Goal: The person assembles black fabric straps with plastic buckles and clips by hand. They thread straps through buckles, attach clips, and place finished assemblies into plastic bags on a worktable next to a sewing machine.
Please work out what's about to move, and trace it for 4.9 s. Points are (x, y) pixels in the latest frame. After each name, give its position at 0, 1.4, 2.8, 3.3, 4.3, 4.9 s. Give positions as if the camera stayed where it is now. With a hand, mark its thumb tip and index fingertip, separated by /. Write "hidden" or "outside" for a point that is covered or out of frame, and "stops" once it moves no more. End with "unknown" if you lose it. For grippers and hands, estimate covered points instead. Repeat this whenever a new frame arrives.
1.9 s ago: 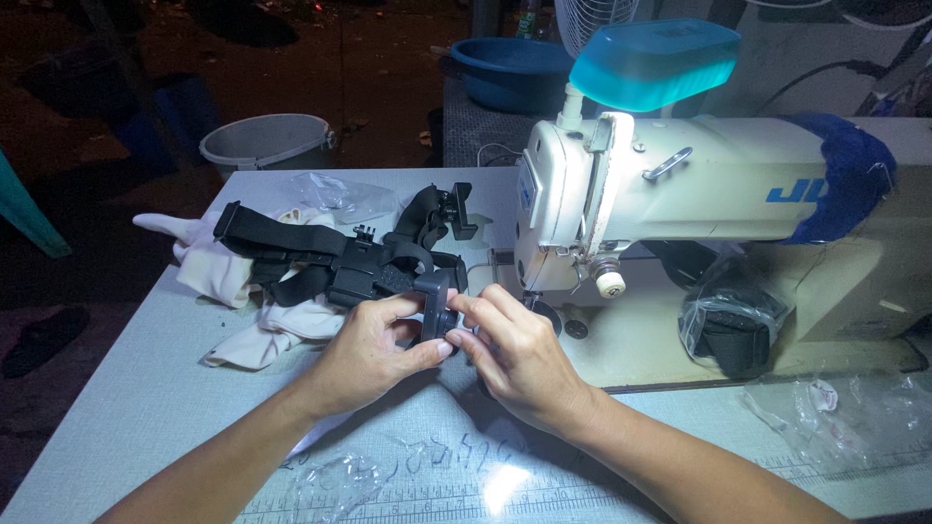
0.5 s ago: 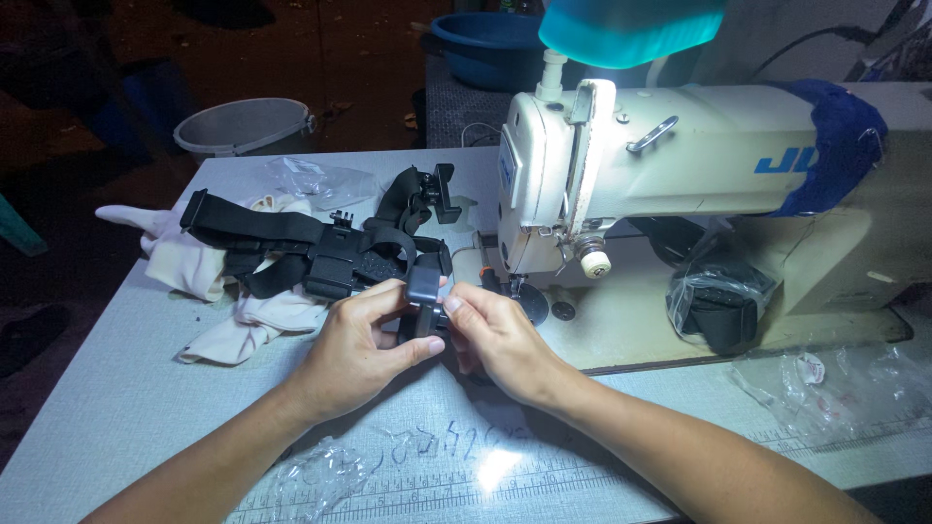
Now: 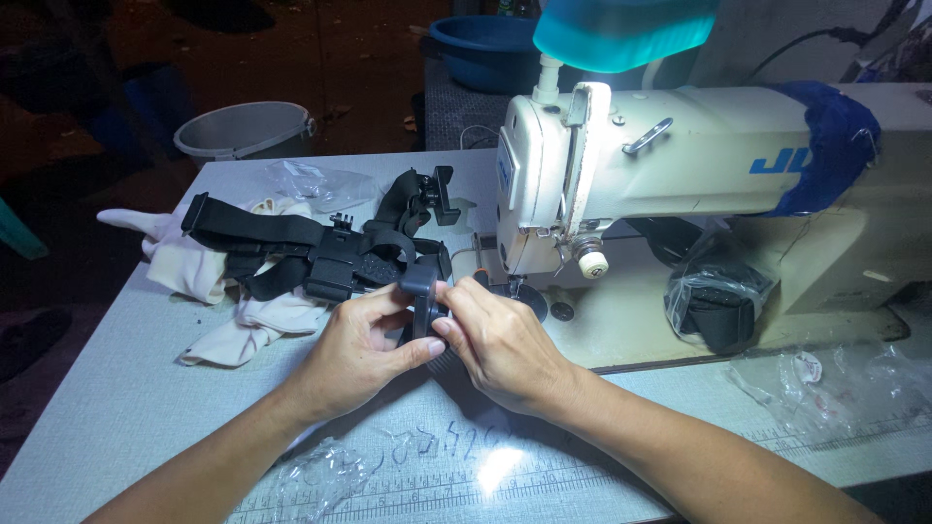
black phone clamp mount: (422, 294) (427, 317) (422, 296) (436, 308) (428, 303) (424, 302)
left hand: (438, 349)/(446, 299) (419, 343)/(448, 348) (412, 318)/(452, 312) (445, 369)/(464, 326) (455, 361)/(458, 320) (457, 354)/(454, 305)
right hand: (440, 324)/(436, 294) (453, 341)/(443, 311) (434, 343)/(434, 291) (443, 348)/(447, 320) (440, 306)/(447, 292) (444, 295)/(451, 300)

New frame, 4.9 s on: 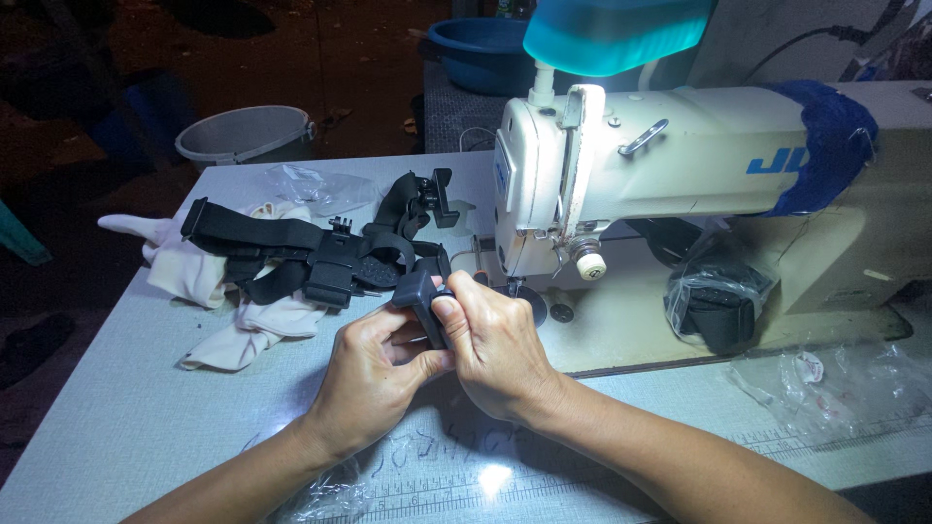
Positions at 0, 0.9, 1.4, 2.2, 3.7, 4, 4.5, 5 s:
black phone clamp mount: (421, 303) (413, 315) (408, 322) (411, 314) (441, 302) (442, 292) (446, 287) (430, 299)
black elastic head strap: (297, 253) (297, 253) (297, 253) (297, 253) (305, 261) (306, 257) (226, 231) (316, 319)
left hand: (454, 355)/(451, 305) (453, 361)/(431, 291) (449, 370)/(422, 309) (435, 360)/(417, 287) (337, 259)/(298, 258) (330, 273)/(308, 267) (143, 207)/(122, 188) (327, 276)/(324, 266)
right hand: (440, 296)/(447, 301) (423, 321)/(441, 316) (420, 317)/(434, 327) (452, 283)/(449, 331) (450, 322)/(449, 283) (438, 320)/(451, 283) (450, 298)/(441, 273) (450, 294)/(434, 265)

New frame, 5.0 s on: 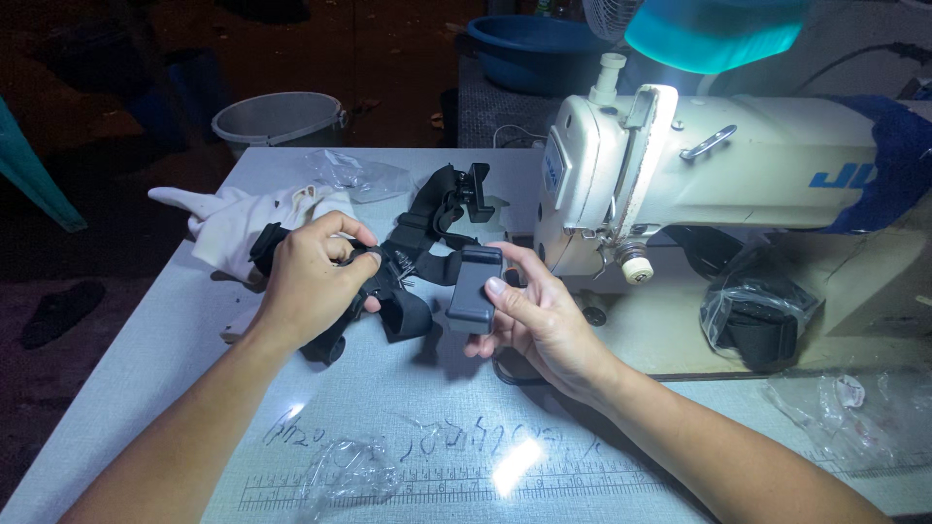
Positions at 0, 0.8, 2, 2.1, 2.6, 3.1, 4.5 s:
black phone clamp mount: (475, 288) (500, 296) (489, 277) (490, 277) (506, 270) (502, 275) (468, 269)
black elastic head strap: (364, 298) (377, 295) (402, 332) (402, 332) (406, 324) (405, 327) (416, 335)
left hand: (373, 257)/(371, 248) (386, 289)/(398, 247) (416, 300)/(435, 280) (415, 300)/(436, 279) (419, 297)/(415, 279) (423, 300)/(417, 284) (437, 301)/(458, 294)
right hand: (497, 284)/(479, 255) (481, 316)/(476, 275) (479, 319)/(474, 279) (483, 318)/(474, 274) (494, 300)/(489, 248) (486, 311)/(482, 255) (483, 304)/(474, 269)

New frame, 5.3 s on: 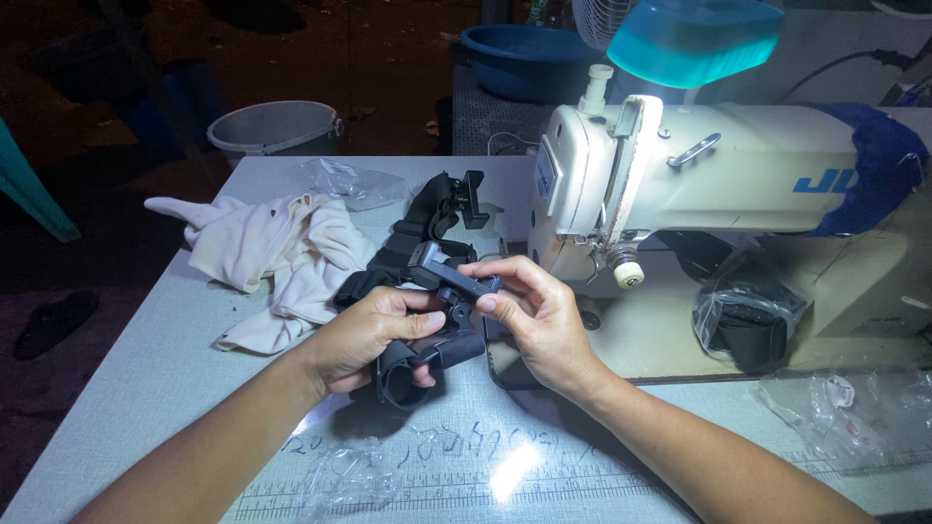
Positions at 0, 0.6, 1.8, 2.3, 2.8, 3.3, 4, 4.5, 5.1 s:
black phone clamp mount: (453, 279) (457, 274) (434, 282) (435, 288) (432, 272) (262, 162) (342, 211) (341, 227) (406, 253)
black elastic head strap: (419, 352) (417, 358) (420, 363) (420, 359) (416, 355) (331, 292) (352, 334) (354, 345) (390, 362)
left hand: (440, 317)/(462, 320) (439, 311)/(462, 319) (433, 317)/(448, 310) (426, 309)/(447, 305) (422, 293)/(434, 287) (257, 187)/(319, 185) (329, 226)/(368, 237) (342, 237)/(387, 245) (403, 268)/(429, 242)
right hand: (481, 299)/(472, 277) (479, 301)/(474, 286) (479, 309)/(452, 284) (491, 305)/(458, 279) (491, 299)/(471, 254) (479, 311)/(474, 245) (413, 304)/(391, 283) (392, 326)/(377, 298) (489, 320)/(474, 317)

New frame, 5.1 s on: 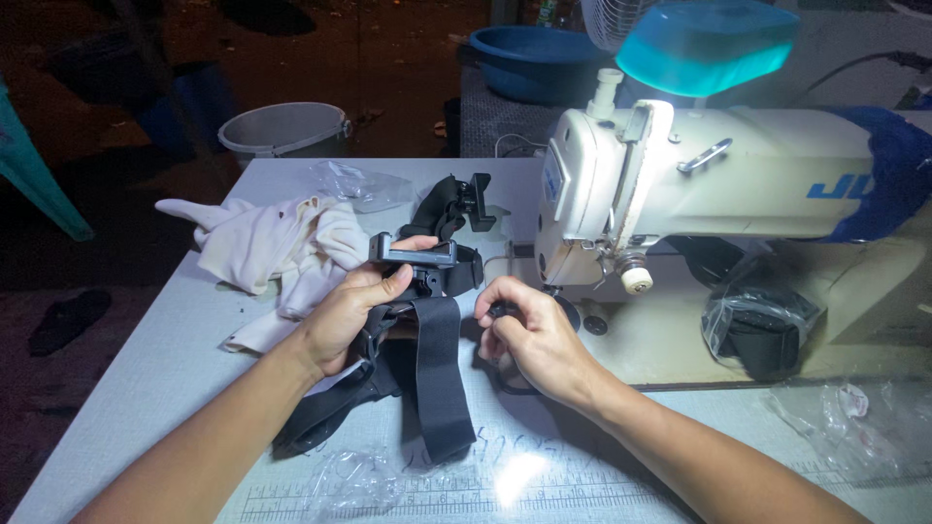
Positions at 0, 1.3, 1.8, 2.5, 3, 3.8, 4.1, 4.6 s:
black phone clamp mount: (414, 255) (461, 293) (431, 266) (416, 262) (439, 271) (464, 295) (433, 269) (412, 250)
black elastic head strap: (396, 364) (442, 394) (429, 375) (414, 371) (431, 377) (449, 395) (438, 375) (408, 365)
black thumb screw: (499, 310) (495, 315) (485, 294) (486, 305) (486, 301) (490, 292) (492, 289) (499, 288)
left hand: (411, 270)/(436, 245) (471, 321)/(472, 278) (426, 284)/(439, 264) (413, 278)/(435, 253) (440, 296)/(450, 264) (467, 328)/(472, 278) (431, 288)/(443, 257) (404, 263)/(431, 244)
right hand: (495, 322)/(480, 319) (478, 323)/(470, 308) (492, 307)/(481, 285) (493, 311)/(480, 295) (496, 305)/(491, 315) (482, 312)/(482, 315) (511, 288)/(497, 266) (509, 292)/(509, 278)

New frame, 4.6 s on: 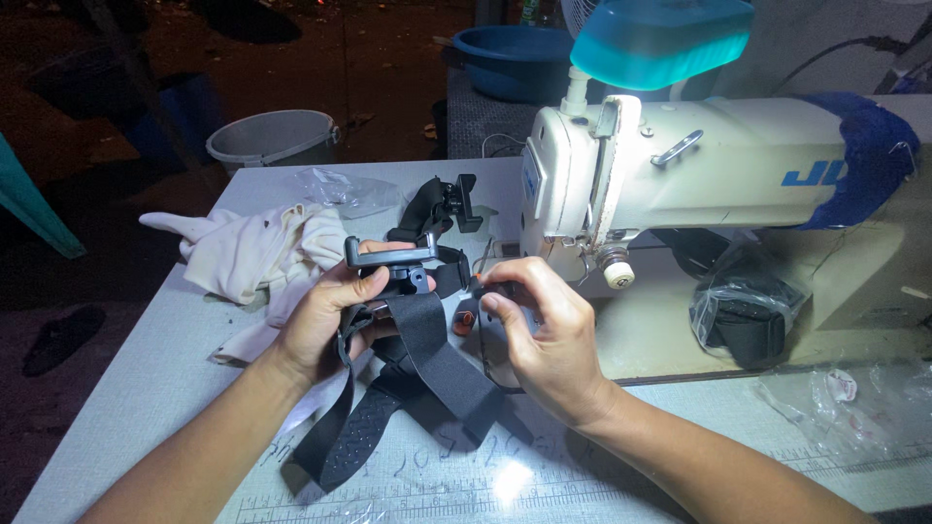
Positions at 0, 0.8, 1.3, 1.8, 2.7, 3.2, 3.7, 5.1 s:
black phone clamp mount: (392, 255) (420, 279) (420, 273) (419, 274) (411, 271) (428, 278) (427, 281) (420, 270)
black elastic head strap: (393, 371) (415, 381) (417, 382) (414, 383) (418, 385) (420, 396) (420, 396) (427, 386)
black thumb screw: (479, 290) (456, 305) (456, 305) (453, 308) (476, 322) (490, 334) (492, 334) (465, 296)
left hand: (385, 269)/(412, 248) (421, 297)/(430, 269) (422, 296)/(429, 277) (419, 297)/(428, 279) (413, 287)/(409, 274) (415, 295)/(431, 275) (418, 298)/(439, 281) (408, 287)/(422, 275)
right hand: (489, 293)/(488, 278) (472, 318)/(470, 308) (493, 335)/(469, 310) (468, 314)/(475, 313) (441, 341)/(443, 315) (442, 340)/(464, 303) (443, 334)/(474, 306) (476, 290)/(473, 299)

